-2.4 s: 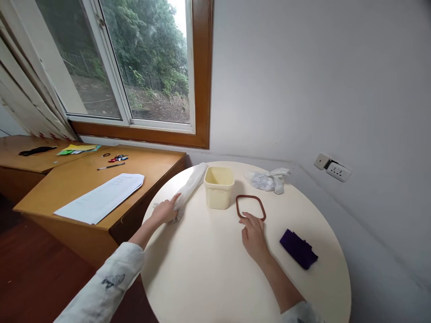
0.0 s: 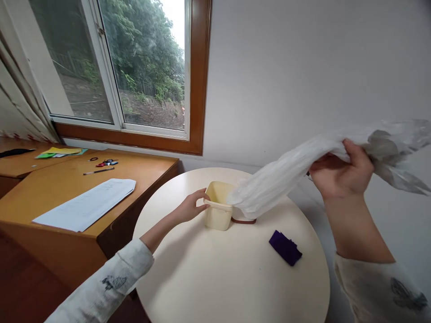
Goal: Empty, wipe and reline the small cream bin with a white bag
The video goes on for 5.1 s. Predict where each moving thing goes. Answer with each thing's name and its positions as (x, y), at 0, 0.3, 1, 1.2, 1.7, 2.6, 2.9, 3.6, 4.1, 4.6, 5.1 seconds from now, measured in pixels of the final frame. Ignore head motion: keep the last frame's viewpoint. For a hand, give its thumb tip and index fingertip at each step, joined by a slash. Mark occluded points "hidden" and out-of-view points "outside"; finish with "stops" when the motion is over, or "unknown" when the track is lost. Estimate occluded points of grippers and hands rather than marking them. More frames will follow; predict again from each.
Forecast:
white plastic bin liner: (320, 154) (293, 145) (257, 160) (242, 166) (235, 169) (233, 170) (225, 173) (222, 226) (222, 230) (221, 225) (220, 217)
left hand: (211, 204)/(211, 203) (210, 215)/(213, 209) (217, 199)/(220, 192) (216, 196)/(218, 191) (215, 165)/(215, 171) (225, 167)/(225, 167) (190, 177)/(189, 170) (185, 219)/(187, 217) (188, 238)/(193, 220) (185, 225)/(190, 223) (193, 195)/(192, 198)
right hand: (340, 143)/(350, 143) (312, 138)/(315, 138) (261, 154)/(261, 154) (240, 165)/(240, 166) (233, 180)/(238, 184) (242, 173)/(235, 171) (263, 187)/(260, 183) (272, 239)/(270, 236) (246, 262)/(253, 239) (258, 227)/(256, 227) (252, 186)/(249, 188)

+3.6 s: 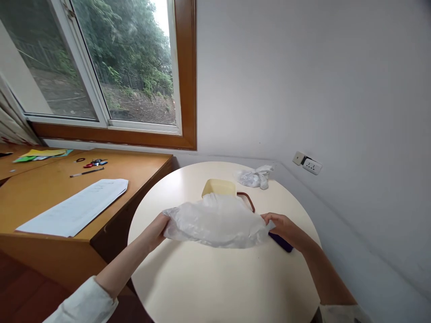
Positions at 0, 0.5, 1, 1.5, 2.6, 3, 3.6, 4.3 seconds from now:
white plastic bin liner: (218, 221) (219, 225) (217, 220) (216, 213) (218, 208) (216, 208) (218, 212) (219, 215)
left hand: (179, 217)/(182, 215) (185, 235)/(188, 217) (180, 223)/(185, 221) (186, 192)/(185, 195) (198, 194)/(196, 199) (189, 206)/(187, 204) (204, 212)/(200, 215) (193, 213)/(189, 214)
right hand: (268, 230)/(267, 227) (244, 254)/(250, 232) (255, 219)/(253, 219) (246, 179)/(244, 181) unknown

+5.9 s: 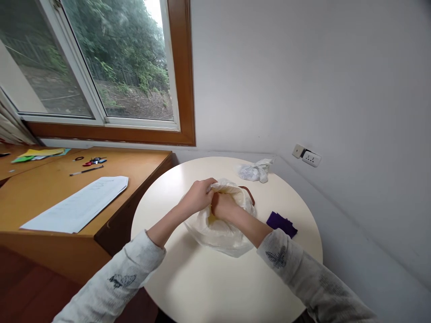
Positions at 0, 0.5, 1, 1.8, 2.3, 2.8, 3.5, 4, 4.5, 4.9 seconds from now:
small cream bin: (222, 215) (221, 216) (220, 215) (219, 215) (219, 216) (218, 215) (217, 213) (216, 210) stops
left hand: (210, 190)/(218, 184) (210, 191)/(217, 186) (208, 191)/(216, 187) (204, 193)/(214, 187) (204, 193)/(214, 186) (204, 193)/(208, 197) (209, 184)/(206, 193) (194, 181)/(209, 185) (208, 221)/(207, 193) (212, 224)/(210, 202)

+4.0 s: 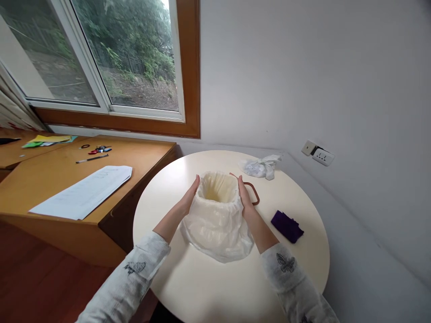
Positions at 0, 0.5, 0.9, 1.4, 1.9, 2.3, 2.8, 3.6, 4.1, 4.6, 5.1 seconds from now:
small cream bin: (218, 206) (217, 207) (218, 205) (218, 203) (218, 203) (226, 201) (228, 200) (228, 200) (228, 200) (229, 200) (232, 199)
white plastic bin liner: (218, 220) (217, 220) (219, 220) (219, 218) (219, 218) (226, 214) (227, 213) stops
brown bin rim ring: (250, 194) (250, 194) (250, 194) (252, 191) (255, 184) (271, 176) (241, 165) (228, 171) (228, 176) (229, 176) (231, 175)
left hand: (197, 175)/(212, 181) (210, 218)/(210, 189) (214, 221)/(213, 198) (213, 216)/(202, 187) (214, 219)/(208, 191) (223, 215)/(210, 190) (198, 169)/(199, 169) (214, 174)/(220, 173) (214, 174)/(218, 167) (215, 172)/(220, 168) (220, 172)/(222, 172)

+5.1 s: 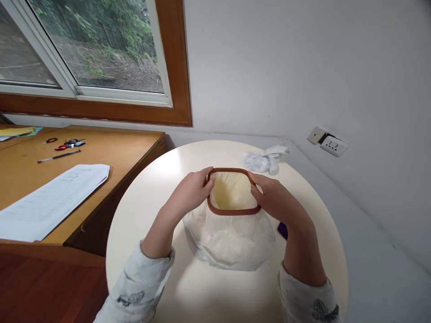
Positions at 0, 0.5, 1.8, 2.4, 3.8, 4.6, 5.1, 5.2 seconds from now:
small cream bin: (232, 209) (234, 209) (234, 209) (234, 208) (232, 217) (194, 183) (191, 162) (191, 160)
white plastic bin liner: (230, 230) (231, 229) (232, 229) (234, 228) (224, 236) (189, 196) (191, 173) (191, 169)
brown bin rim ring: (233, 191) (235, 191) (236, 192) (235, 191) (234, 196) (193, 165) (190, 146) (189, 144)
left hand: (215, 178)/(218, 176) (219, 179)/(218, 171) (219, 180)/(217, 173) (215, 180)/(216, 173) (220, 240)/(225, 232) (206, 213)/(200, 196) (200, 189)/(194, 176) (200, 185)/(194, 173)
right hand: (256, 185)/(245, 184) (258, 185)/(245, 183) (257, 187)/(249, 172) (256, 185)/(250, 172) (240, 229)/(242, 210) (219, 199)/(217, 186) (223, 196)/(219, 185) (223, 196)/(218, 185)

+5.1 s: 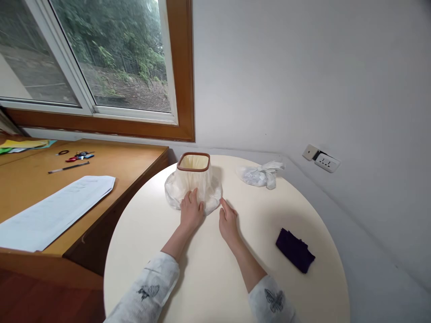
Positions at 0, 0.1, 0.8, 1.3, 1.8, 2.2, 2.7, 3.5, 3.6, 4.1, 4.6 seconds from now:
white plastic bin liner: (193, 186) (194, 182) (194, 176) (193, 182) stops
folded purple cloth: (295, 250) (295, 250) (295, 250) (295, 250) (295, 250) (284, 242) (196, 227) (181, 214) stops
left hand: (201, 201)/(196, 188) (201, 198)/(196, 186) (201, 191)/(198, 181) (198, 218)/(203, 218) (192, 242)/(196, 245) (188, 241)/(193, 242) (179, 231)/(184, 229) (174, 225)/(178, 224) (174, 226)/(178, 224) (188, 243)/(192, 241) (195, 256)/(202, 246)
right hand: (223, 209)/(219, 198) (223, 209)/(218, 198) (222, 208)/(219, 199) (230, 212)/(224, 207) (275, 266)/(267, 251) (279, 260)/(278, 244) (195, 247)/(191, 231) (186, 230)/(181, 224) (190, 232)/(187, 229) (251, 261)/(248, 266) (256, 265)/(258, 273)

